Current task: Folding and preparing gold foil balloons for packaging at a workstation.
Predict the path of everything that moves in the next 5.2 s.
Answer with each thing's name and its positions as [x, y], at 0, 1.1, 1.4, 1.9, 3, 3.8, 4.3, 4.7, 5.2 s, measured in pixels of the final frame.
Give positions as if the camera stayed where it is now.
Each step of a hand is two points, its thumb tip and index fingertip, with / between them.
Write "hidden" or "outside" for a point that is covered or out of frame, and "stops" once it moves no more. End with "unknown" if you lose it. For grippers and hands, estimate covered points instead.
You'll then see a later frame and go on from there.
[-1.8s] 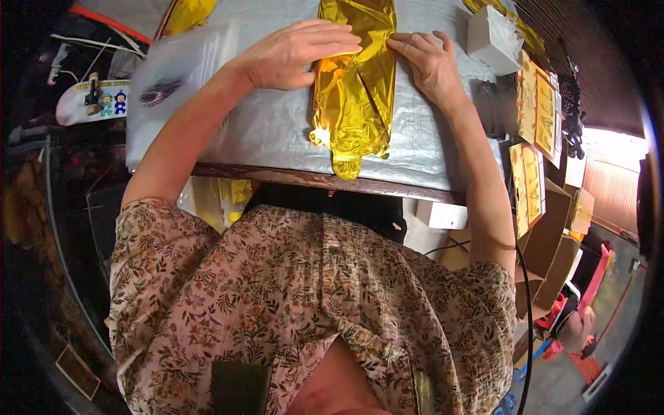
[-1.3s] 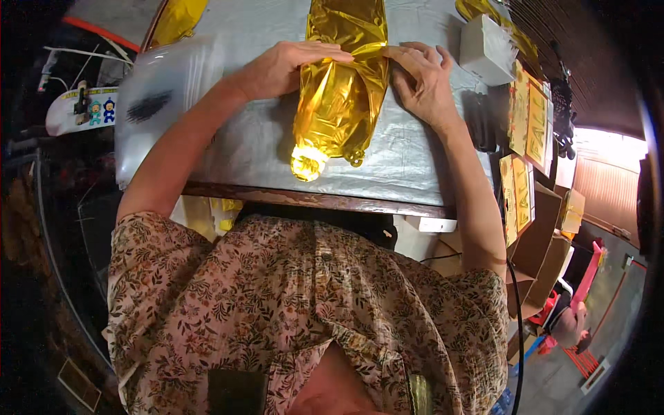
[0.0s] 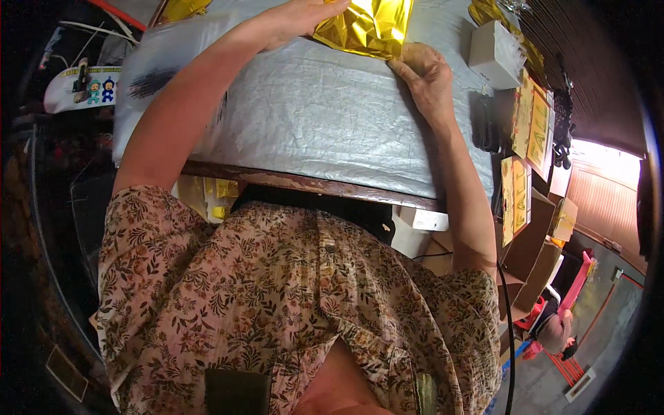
gold foil balloon: [365, 25] [358, 20] [358, 20] [356, 22] [347, 16] [354, 24] [354, 24] [350, 22] [350, 27]
left hand: [344, 1]/[352, 26] [324, 47]/[306, 52] [320, 46]/[305, 49] [321, 47]/[302, 50] [320, 49]/[309, 37] [337, 31]/[340, 6] [339, 40]/[346, 8] [333, 57]/[339, 11] [342, 16]/outside
right hand: [391, 65]/[394, 60] [393, 61]/[397, 65] [393, 61]/[396, 63] [389, 58]/[396, 61] [345, 38]/[375, 12] [361, 16]/outside stops

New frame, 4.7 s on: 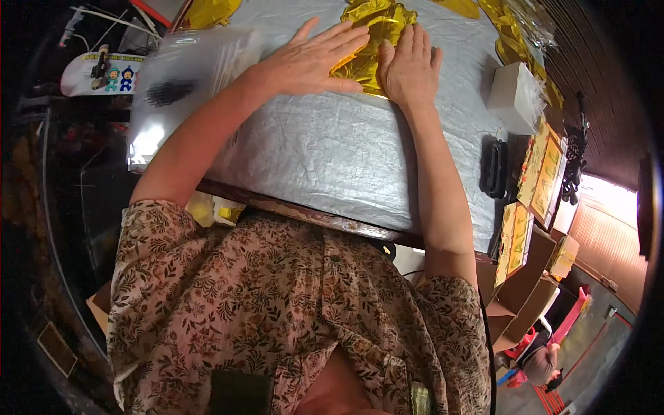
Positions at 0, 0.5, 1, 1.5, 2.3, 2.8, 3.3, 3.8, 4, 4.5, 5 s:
gold foil balloon: [373, 47] [373, 51] [378, 49] [379, 49] [378, 47] [382, 52] [401, 26] [378, 96] [378, 101] [379, 108] [380, 110]
left hand: [353, 84]/[364, 36] [366, 41]/[380, 23] [362, 46]/[373, 25] [363, 48]/[375, 26] [364, 46]/[375, 25] [366, 49]/[376, 29] [379, 49]/[398, 29] outside outside/[369, 413] [378, 73]/[399, 62] [401, 96]/[418, 84]
right hand: [385, 43]/[411, 26] [387, 44]/[413, 25] [418, 37]/[423, 40] [411, 36]/[420, 39] [408, 37]/[421, 23] [405, 32]/[415, 38] [427, 12]/[431, 20] [421, 126]/[417, 115] [412, 139]/[408, 131] [409, 143]/[406, 132] [408, 144]/[408, 134]

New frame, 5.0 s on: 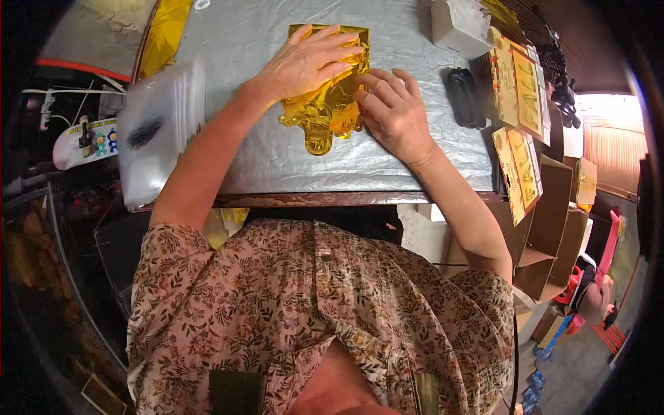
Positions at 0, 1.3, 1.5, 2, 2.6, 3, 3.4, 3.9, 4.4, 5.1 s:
gold foil balloon: [328, 85] [329, 89] [330, 90] [336, 89] [338, 80] [341, 79] [340, 79] [336, 86] stops
left hand: [345, 66]/[358, 49] [348, 73]/[361, 55] [347, 74]/[361, 55] [352, 72]/[364, 49] [293, 43]/[302, 21] [298, 43]/[304, 22] [300, 45]/[304, 21] [308, 27]/[321, 6] [347, 66]/[365, 43] [324, 52]/[347, 48]
right hand: [366, 107]/[359, 96] [388, 81]/[371, 62] stops

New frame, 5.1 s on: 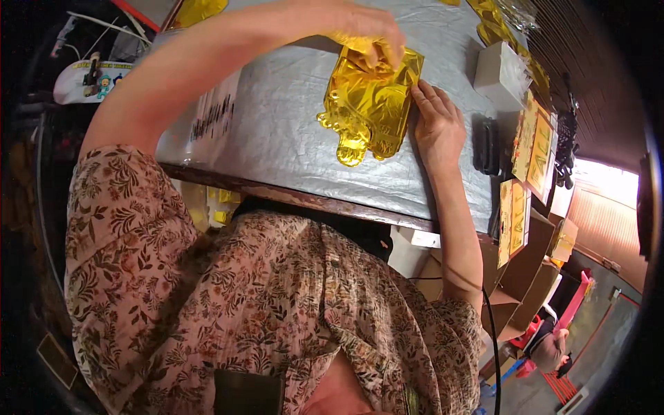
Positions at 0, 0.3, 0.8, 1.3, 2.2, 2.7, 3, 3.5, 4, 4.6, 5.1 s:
left hand: [374, 63]/[397, 67] [371, 76]/[386, 76] [379, 74]/[382, 71] [373, 78]/[383, 73] [369, 41]/[385, 38] [350, 55]/[360, 44] [350, 58]/[363, 45] [357, 70]/[369, 58] [314, 81]/[337, 77] [330, 83]/[363, 79] [324, 87]/[338, 85]

